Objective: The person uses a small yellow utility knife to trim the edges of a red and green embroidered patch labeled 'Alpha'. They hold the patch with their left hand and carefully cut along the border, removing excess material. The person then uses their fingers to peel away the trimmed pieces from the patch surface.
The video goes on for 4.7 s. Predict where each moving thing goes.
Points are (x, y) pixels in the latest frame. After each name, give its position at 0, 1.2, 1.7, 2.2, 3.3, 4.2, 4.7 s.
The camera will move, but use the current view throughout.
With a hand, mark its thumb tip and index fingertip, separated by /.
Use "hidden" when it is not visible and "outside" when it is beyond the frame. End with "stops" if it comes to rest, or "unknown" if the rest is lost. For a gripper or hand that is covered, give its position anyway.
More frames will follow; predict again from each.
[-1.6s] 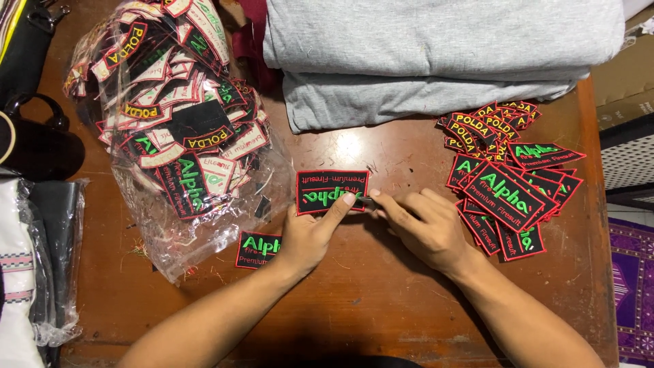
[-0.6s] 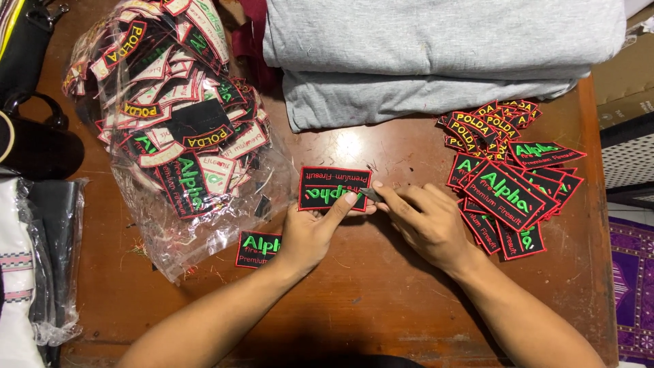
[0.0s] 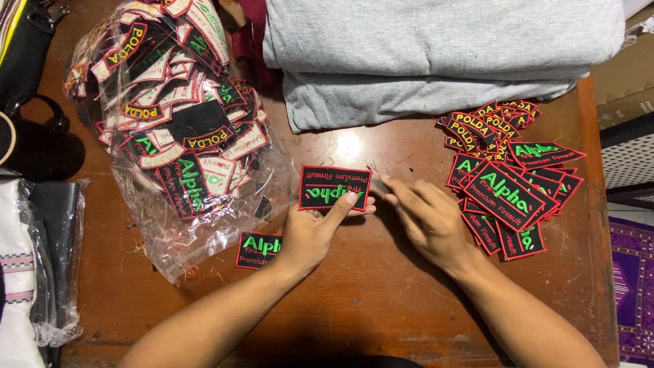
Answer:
black Alpha patch with red border: (335, 190) (344, 192) (345, 193) (349, 197) (355, 203) stops
left hand: (361, 194)/(368, 197) (350, 206)/(348, 207) (354, 202)/(354, 205) (363, 206)/(359, 191) (356, 200)/(358, 191) stops

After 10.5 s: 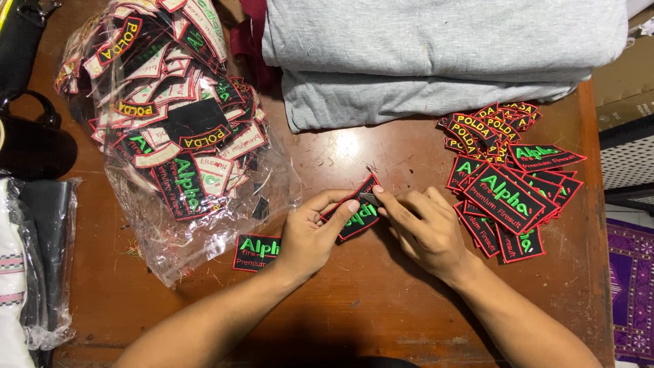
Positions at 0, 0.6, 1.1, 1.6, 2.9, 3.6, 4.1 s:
black Alpha patch with red border: (354, 208) (355, 205) (356, 203) (359, 204) (381, 212) (380, 219) (367, 200)
small yellow cutter (thread snips): (381, 203) (397, 187) (385, 204) (414, 184) (411, 210) (411, 212) (421, 195)
left hand: (354, 203)/(360, 192) (352, 200)/(354, 190) (348, 201)/(351, 190) (350, 203)/(348, 173) (354, 212)/(363, 196) (361, 211)/(362, 197) (350, 208)/(351, 183)
right hand: (384, 212)/(375, 193) (397, 194)/(389, 178) (382, 209)/(380, 189) (415, 191)/(398, 178) (393, 209)/(391, 204) (392, 208)/(387, 204) (402, 191)/(400, 192)

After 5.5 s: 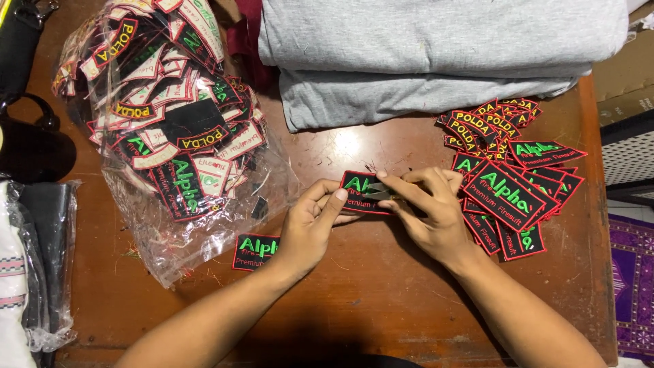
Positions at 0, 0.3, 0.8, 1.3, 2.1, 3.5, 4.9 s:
black Alpha patch with red border: (372, 195) (371, 197) (371, 200) (373, 201) (373, 200) (355, 185) (354, 203)
small yellow cutter (thread snips): (391, 193) (391, 193) (395, 192) (395, 192) (399, 192) (394, 187) (413, 197)
left hand: (343, 193)/(355, 191) (343, 194)/(355, 191) (346, 196)/(358, 192) (349, 196)/(361, 192) (346, 195)/(357, 189) (343, 196)/(342, 173) (361, 208)/(355, 199)
right hand: (384, 200)/(381, 175) (384, 200)/(381, 180) (387, 201)/(378, 185) (387, 201)/(378, 187) (391, 198)/(384, 186) (392, 197)/(396, 171) (387, 198)/(390, 196)

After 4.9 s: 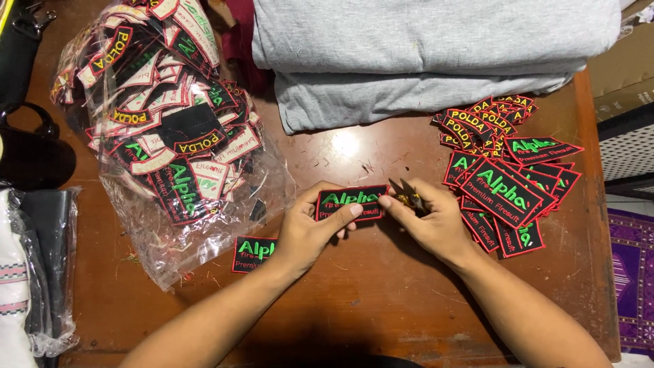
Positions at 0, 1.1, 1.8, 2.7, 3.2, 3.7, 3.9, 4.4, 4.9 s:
small yellow cutter (thread snips): (410, 196) (401, 182) (399, 183) (400, 181) (395, 186) stops
left hand: (358, 209)/(352, 200) (347, 197)/(354, 189) (346, 196)/(353, 190) (344, 199)/(351, 194) (348, 202)/(353, 200) (347, 202)/(353, 199) (346, 200)/(353, 198) (345, 202)/(352, 197) (349, 205)/(356, 200)
right hand: (384, 198)/(387, 196) (391, 189)/(383, 173) (391, 191)/(387, 168) (392, 189)/(386, 171) (396, 191)/(381, 180) (391, 190)/(378, 181) (394, 190)/(376, 180) (395, 189)/(381, 178) (391, 194)/(380, 179)

